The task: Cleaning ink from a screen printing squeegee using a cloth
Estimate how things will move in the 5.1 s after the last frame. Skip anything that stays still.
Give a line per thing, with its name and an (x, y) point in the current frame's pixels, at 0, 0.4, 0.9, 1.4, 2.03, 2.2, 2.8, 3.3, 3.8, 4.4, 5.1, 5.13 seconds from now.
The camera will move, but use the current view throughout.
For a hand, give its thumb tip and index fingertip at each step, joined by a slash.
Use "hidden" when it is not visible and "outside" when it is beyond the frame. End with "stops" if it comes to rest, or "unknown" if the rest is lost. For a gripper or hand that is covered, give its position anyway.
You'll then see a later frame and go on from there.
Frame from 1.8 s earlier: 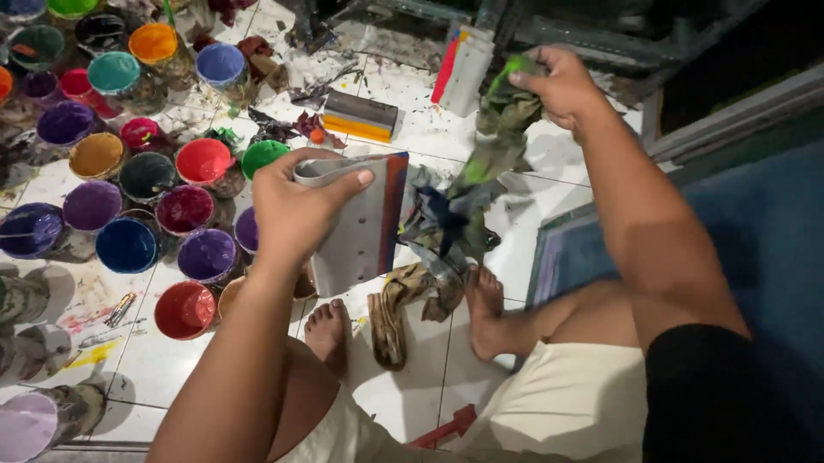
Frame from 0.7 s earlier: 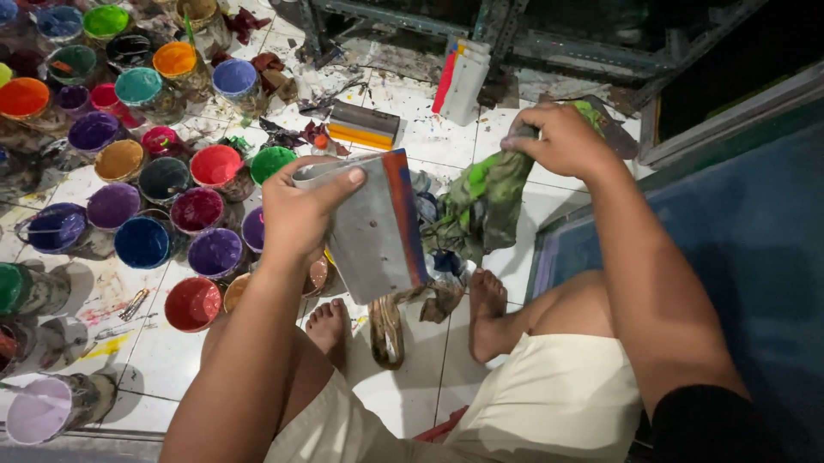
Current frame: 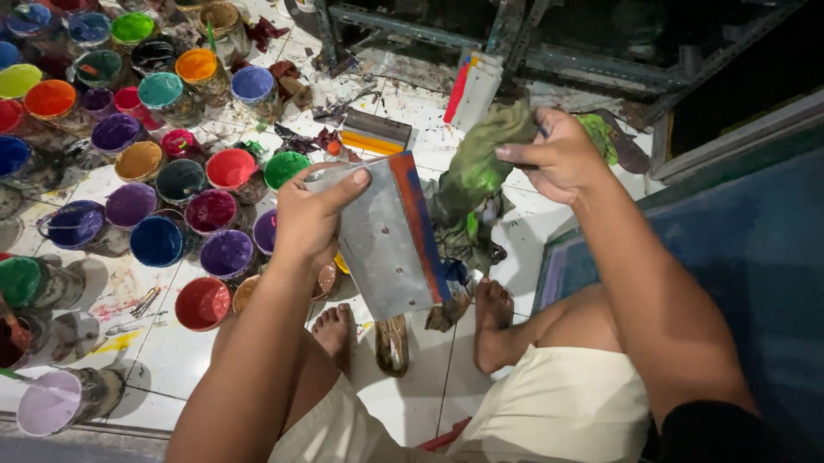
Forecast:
aluminum squeegee with red blade: (389, 235) (395, 239) (396, 239) (387, 241) (406, 181) (407, 184) (403, 182) (396, 175) (391, 181) (384, 183) (365, 181) (365, 181)
green ink-stained cloth: (479, 165) (474, 166) (448, 194) (448, 210) (469, 161) (470, 161) (462, 148) (476, 133) (483, 154) (448, 173) (429, 213) (437, 212)
left hand: (373, 173)/(355, 167) (383, 175)/(364, 169) (383, 172)/(364, 169) (401, 190)/(376, 177) (401, 180)/(378, 185) (406, 180)/(382, 190) (402, 173)/(387, 189) (386, 158)/(375, 177) (368, 166)/(374, 169) (372, 165)/(367, 187) (350, 160)/(345, 181) (352, 160)/(347, 180)
right hand: (498, 155)/(505, 123) (480, 147)/(491, 120) (442, 181)/(444, 172) (427, 189)/(423, 177) (481, 114)/(476, 110) (469, 109)/(462, 107) (456, 119)/(450, 120) (485, 103)/(474, 99) (493, 95)/(492, 91) (442, 159)/(444, 160) (408, 181)/(416, 182) (412, 173)/(419, 173)

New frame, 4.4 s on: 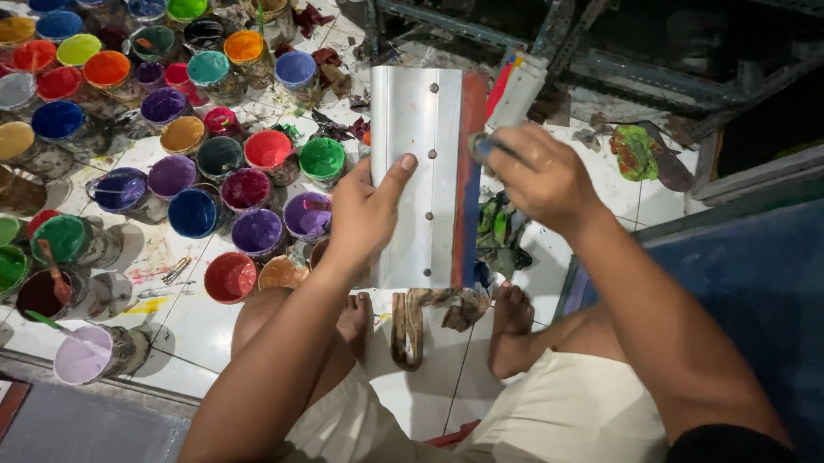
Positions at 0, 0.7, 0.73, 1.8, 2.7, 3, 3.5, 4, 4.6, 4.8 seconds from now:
aluminum squeegee with red blade: (427, 177) (407, 174) (407, 174) (400, 167) (367, 160) (414, 194) (387, 170) (419, 200) (371, 159) (354, 149)
green ink-stained cloth: (492, 174) (469, 212) (477, 212) (468, 200) (456, 245) (477, 189) (453, 235) (480, 170) (436, 252) (450, 253)
left hand: (419, 158)/(409, 180) (396, 151)/(387, 172) (398, 152)/(389, 171) (385, 136)/(380, 158) (351, 129)/(354, 152) (397, 164)/(389, 181) (367, 139)/(367, 162) (416, 176)/(402, 188) (353, 130)/(357, 151) (333, 118)/(339, 139)
right hand: (487, 158)/(488, 160) (451, 178)/(458, 179) (455, 170)/(462, 171) (451, 175)/(459, 177) (444, 237)/(456, 240) (467, 157)/(474, 157) (447, 236)/(454, 240) (475, 137)/(473, 128) (438, 222)/(447, 223) (445, 240)/(450, 242)

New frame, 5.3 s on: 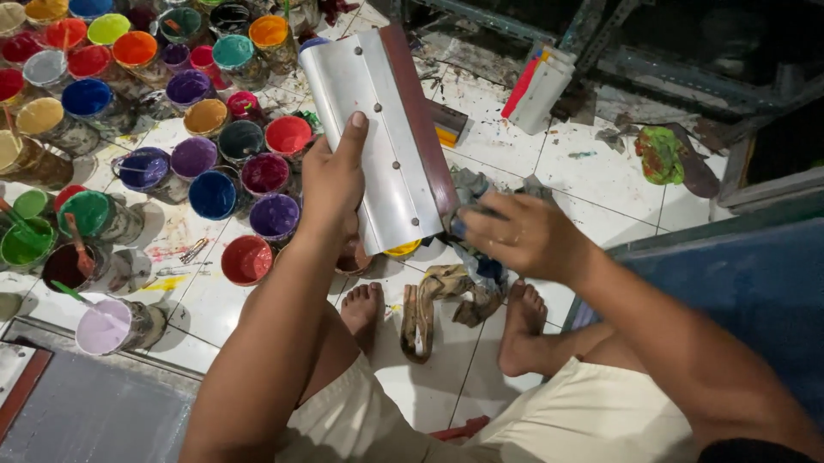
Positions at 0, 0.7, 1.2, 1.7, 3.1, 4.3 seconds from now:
aluminum squeegee with red blade: (382, 139) (387, 142) (393, 149) (448, 190) (430, 176) (427, 175)
green ink-stained cloth: (471, 234) (467, 231) (477, 233) (510, 166) (471, 235) (484, 200)
left hand: (361, 108)/(367, 130) (369, 109)/(373, 133) (375, 118)/(375, 142) (440, 162)/(429, 171) (419, 142)/(439, 178) (416, 135)/(443, 173)
right hand: (471, 232)/(477, 235) (468, 229)/(473, 230) (473, 223)/(480, 222) (508, 130)/(506, 118) (484, 199)/(472, 201) (497, 172)/(478, 168)

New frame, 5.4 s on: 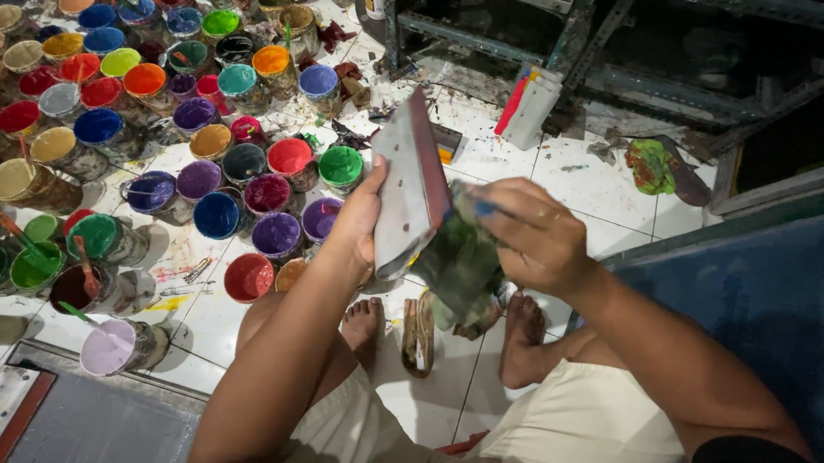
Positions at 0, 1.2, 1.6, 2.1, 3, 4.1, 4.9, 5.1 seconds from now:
aluminum squeegee with red blade: (409, 186) (394, 183) (410, 187) (382, 176) (422, 217) (425, 222) (428, 230) (430, 231)
green ink-stained cloth: (460, 257) (460, 216) (483, 198) (541, 180) (510, 180) (495, 200) (495, 220) (503, 190)
left hand: (384, 154)/(415, 177) (357, 160)/(387, 178) (370, 159)/(396, 180) (382, 167)/(368, 157) (400, 210)/(407, 215) (417, 218)/(419, 220) (427, 229)/(424, 232) (427, 228)/(426, 231)
right hand: (492, 211)/(470, 218) (468, 189)/(476, 178) (514, 152)/(505, 137) (566, 138)/(572, 100) (520, 152)/(518, 126) (494, 179)/(495, 164) (482, 181)/(483, 165) (496, 140)/(500, 119)

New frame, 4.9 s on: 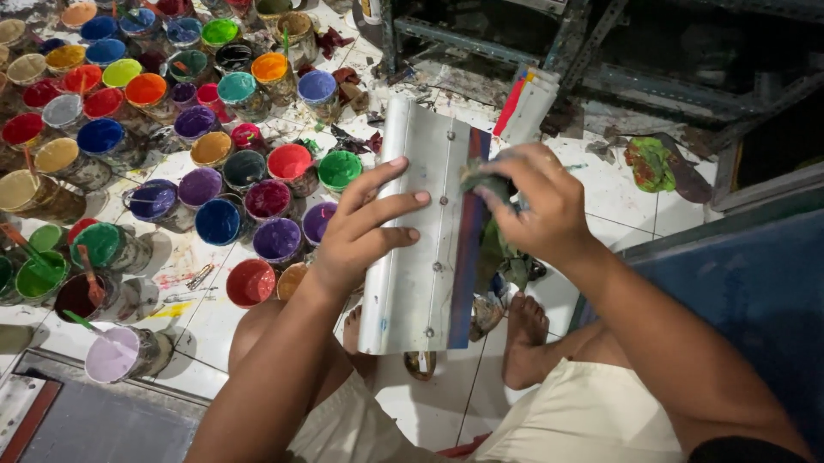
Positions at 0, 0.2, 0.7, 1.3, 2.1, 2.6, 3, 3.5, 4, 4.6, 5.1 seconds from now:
aluminum squeegee with red blade: (425, 229) (427, 230) (432, 229) (421, 224) (410, 199) (414, 204) (405, 188) (392, 178) (393, 178) (389, 175) (406, 190)
green ink-stained cloth: (492, 219) (500, 189) (496, 194) (484, 223) (478, 234) (478, 227) (467, 283) (464, 253) (462, 245) (463, 264) (485, 237)
left hand: (424, 228)/(421, 231) (423, 227)/(423, 230) (428, 228)/(428, 229) (417, 221)/(416, 220) (404, 190)/(399, 195) (397, 186)/(396, 189) (381, 170)/(384, 176) (349, 148)/(361, 125) (338, 147)/(375, 160) (362, 158)/(375, 171) (402, 178)/(402, 186)
right hand: (479, 180)/(479, 163) (492, 139)/(495, 117) (488, 137)/(480, 121) (464, 179)/(458, 168) (463, 192)/(454, 185) (460, 190)/(450, 181) (455, 219)/(447, 216) (458, 224)/(432, 243) (454, 216)/(433, 230) (451, 221)/(449, 221) (451, 183)/(452, 178)

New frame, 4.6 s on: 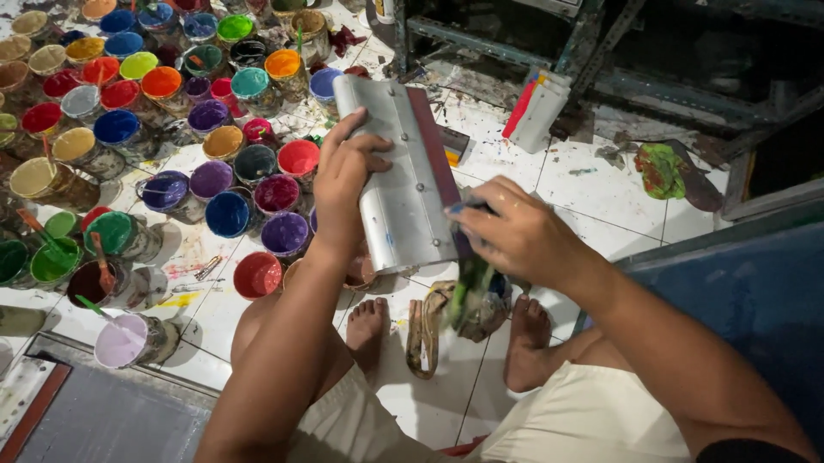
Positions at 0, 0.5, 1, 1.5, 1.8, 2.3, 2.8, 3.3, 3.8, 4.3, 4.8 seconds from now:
aluminum squeegee with red blade: (400, 174) (417, 188) (385, 161) (390, 168) (393, 174) (429, 227) (399, 180) (385, 167) (397, 184) stops
green ink-stained cloth: (471, 264) (494, 238) (466, 257) (471, 243) (470, 255) (498, 191) (463, 272) (474, 243) (485, 245) (494, 232) (490, 231)
left hand: (375, 156)/(387, 169) (414, 176)/(413, 185) (329, 143)/(363, 157) (325, 146)/(362, 145) (336, 146)/(356, 129) (423, 210)/(424, 219) (345, 157)/(371, 158) (340, 145)/(362, 160) (370, 172)/(359, 170) stops
right hand: (461, 220)/(459, 221) (462, 184)/(463, 179) (467, 230)/(459, 237) (469, 223)/(457, 230) (472, 221)/(462, 226) (486, 142)/(476, 140) (460, 220)/(449, 225) (468, 228)/(464, 234) (478, 210)/(479, 210) (493, 186)/(494, 179) (499, 174)/(502, 169)

